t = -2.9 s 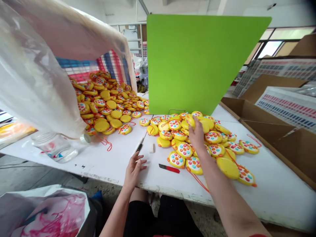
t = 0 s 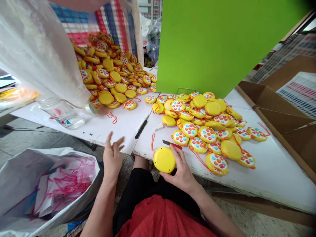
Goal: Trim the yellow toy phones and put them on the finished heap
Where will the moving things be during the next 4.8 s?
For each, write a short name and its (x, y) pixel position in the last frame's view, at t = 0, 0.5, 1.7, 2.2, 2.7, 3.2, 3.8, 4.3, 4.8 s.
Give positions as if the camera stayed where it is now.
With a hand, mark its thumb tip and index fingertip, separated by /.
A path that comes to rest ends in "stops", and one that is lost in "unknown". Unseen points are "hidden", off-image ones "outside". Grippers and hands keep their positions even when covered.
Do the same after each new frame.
yellow toy phone with orange strap: (164, 160) (150, 161) (154, 165) stops
small red-handled blade: (172, 145) (172, 145) (168, 163) (160, 160) stops
left hand: (120, 141)/(114, 132) (149, 155)/(149, 152) (159, 167)/(151, 155) (162, 168)/(153, 154) stops
right hand: (162, 172)/(171, 145) (169, 152)/(164, 144) (172, 162)/(167, 161) (164, 161)/(158, 161) stops

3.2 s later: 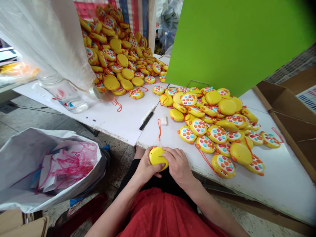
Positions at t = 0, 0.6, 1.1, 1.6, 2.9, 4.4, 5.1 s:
yellow toy phone with orange strap: (159, 159) (158, 158) (159, 158) (159, 158) (159, 158) (159, 159) (172, 160)
small red-handled blade: (163, 156) (163, 156) (164, 157) (162, 155) (166, 155) (163, 155) (306, 179)
left hand: (167, 164)/(157, 149) (167, 164)/(157, 148) (167, 163)/(157, 149) (167, 163)/(157, 148) (152, 148)/(157, 147) (155, 149)/(158, 148) (178, 155)/(170, 149)
right hand: (168, 156)/(162, 156) (168, 156)/(162, 156) (168, 156)/(161, 156) (168, 156)/(162, 156) (169, 156)/(163, 155) (168, 156)/(161, 155) (298, 179)/(296, 174)

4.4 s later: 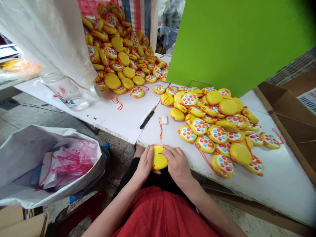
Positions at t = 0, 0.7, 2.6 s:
yellow toy phone with orange strap: (159, 157) (171, 159) (168, 139)
small red-handled blade: (163, 153) (301, 179) hidden
left hand: (155, 147)/(158, 147) (178, 154)/(170, 147) outside
right hand: (168, 155)/(161, 154) (297, 180)/(295, 175) (164, 159)/(158, 156)

